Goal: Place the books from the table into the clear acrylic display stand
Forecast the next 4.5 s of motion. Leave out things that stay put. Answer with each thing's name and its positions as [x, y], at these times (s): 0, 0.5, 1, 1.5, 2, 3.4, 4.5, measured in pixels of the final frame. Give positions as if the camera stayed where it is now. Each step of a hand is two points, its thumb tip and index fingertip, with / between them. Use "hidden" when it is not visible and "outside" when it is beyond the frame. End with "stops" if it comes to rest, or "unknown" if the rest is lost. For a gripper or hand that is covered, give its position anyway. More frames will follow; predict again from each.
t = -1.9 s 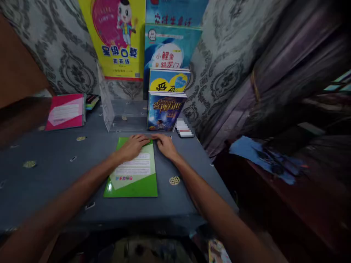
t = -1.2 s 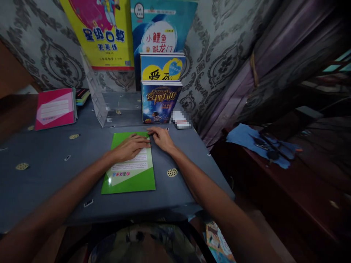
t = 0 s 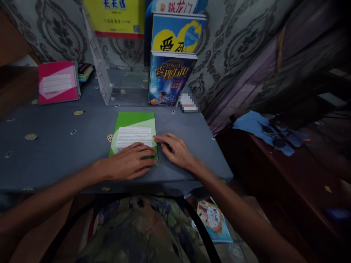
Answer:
green picture puzzle book: [133, 137] [133, 137] [133, 137] [133, 137] [127, 130] [115, 96] [137, 134]
left hand: [150, 169]/[158, 166] [146, 162]/[159, 160] [145, 154]/[157, 153] [111, 159]/[125, 157] [111, 135]/[126, 138] [92, 79]/[93, 73] [127, 117]/[130, 115]
right hand: [163, 145]/[151, 138] [164, 159]/[151, 147] [162, 155]/[149, 145] [160, 159]/[149, 154] [151, 144]/[144, 137] [150, 82]/[155, 90] [143, 118]/[139, 112]

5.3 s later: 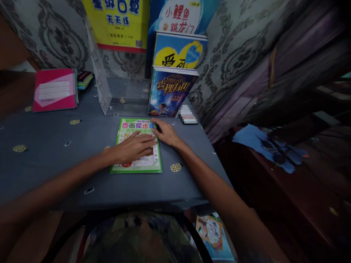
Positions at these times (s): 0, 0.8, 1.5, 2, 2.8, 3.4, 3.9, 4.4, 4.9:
green picture puzzle book: [137, 145] [137, 145] [137, 145] [135, 146] [134, 129] [137, 140] [136, 133] [129, 124] [118, 60]
left hand: [150, 149]/[156, 144] [150, 172]/[162, 175] [127, 141]/[125, 130] [127, 139]/[126, 129] [114, 112]/[120, 104] [111, 141]/[118, 130] [110, 146]/[112, 129] [105, 136]/[106, 121] [89, 85]/[92, 80]
right hand: [152, 129]/[148, 120] [152, 129]/[148, 123] [149, 159]/[148, 145] [145, 156]/[145, 143] [156, 121]/[151, 118] [157, 140]/[155, 131] [158, 138]/[155, 134] [148, 128]/[148, 132] [140, 75]/[143, 79]

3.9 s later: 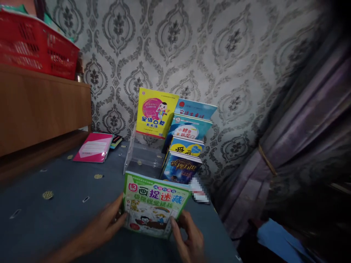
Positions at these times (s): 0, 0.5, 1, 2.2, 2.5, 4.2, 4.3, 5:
green picture puzzle book: [152, 207] [148, 196] [153, 153] [151, 130] [151, 128] [152, 131] stops
left hand: [125, 214]/[129, 194] [123, 201]/[127, 184] [130, 160]/[131, 156] [137, 124]/[137, 124] [138, 121]/[138, 122] [129, 125]/[128, 125] [120, 132]/[120, 133] [104, 162]/[96, 152]
right hand: [171, 219]/[168, 212] [164, 206]/[163, 209] [165, 165]/[165, 166] [166, 129]/[164, 126] [168, 124]/[168, 113] [134, 204]/[127, 200] stops

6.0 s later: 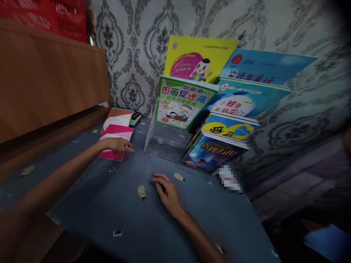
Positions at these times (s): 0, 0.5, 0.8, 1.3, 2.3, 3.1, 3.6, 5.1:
pink book with white text panel: [115, 142] [114, 149] [116, 170] [139, 209] [154, 206] [161, 206] [161, 202] [161, 202]
left hand: [128, 145]/[126, 144] [114, 145]/[112, 137] [116, 162]/[118, 152] [142, 189]/[152, 183] [160, 176]/[159, 171] [164, 174]/[167, 170] [161, 174]/[166, 171] [166, 183]/[172, 178]
right hand: [156, 183]/[149, 181] [156, 183]/[148, 181] [156, 186]/[147, 182] [138, 209]/[131, 208] [165, 193]/[162, 190] [171, 188]/[171, 176] [179, 189]/[175, 177] [184, 184]/[176, 178]

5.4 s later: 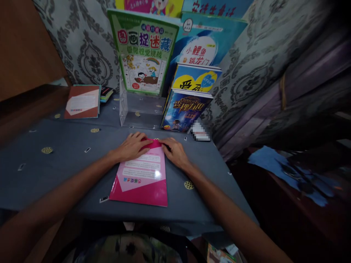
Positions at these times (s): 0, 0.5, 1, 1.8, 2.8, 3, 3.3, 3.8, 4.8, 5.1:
left hand: [150, 148]/[154, 143] [146, 148]/[151, 141] [153, 143]/[158, 139] [153, 143]/[159, 139] [159, 151]/[163, 148] [159, 155]/[162, 152] [157, 161]/[162, 157] [126, 139]/[132, 136] [128, 139]/[134, 135] [136, 145]/[137, 145]
right hand: [163, 145]/[156, 142] [161, 149]/[155, 145] [157, 150]/[156, 138] [163, 147]/[159, 136] [168, 145]/[163, 132] [168, 146]/[162, 133] [165, 148]/[158, 144] [144, 154]/[139, 149] [148, 167]/[141, 163] [147, 159]/[141, 160]

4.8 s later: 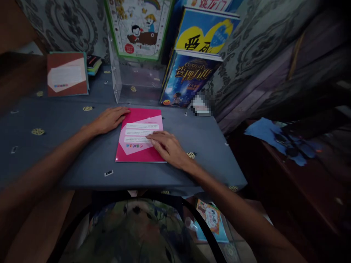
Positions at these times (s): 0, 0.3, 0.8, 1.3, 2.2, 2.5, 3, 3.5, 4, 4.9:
pink book with white text panel: [141, 134] [141, 134] [141, 134] [141, 134] [141, 134] [141, 134] [128, 122] [124, 124] stops
left hand: [126, 116]/[132, 112] [135, 121]/[136, 122] [159, 160]/[157, 153] [160, 158]/[159, 153] [158, 159]/[158, 155] [156, 152]/[157, 152] [157, 136]/[153, 130] [154, 136]/[150, 134] [153, 134]/[152, 132] [117, 113]/[114, 112]
right hand: [150, 141]/[142, 139] [149, 134]/[142, 136] [164, 139]/[158, 143] [166, 142]/[160, 146] [167, 147]/[161, 150] [168, 164]/[160, 162] [86, 189]/[91, 165] [142, 158]/[140, 164] [165, 128]/[158, 118] [156, 141]/[153, 136]

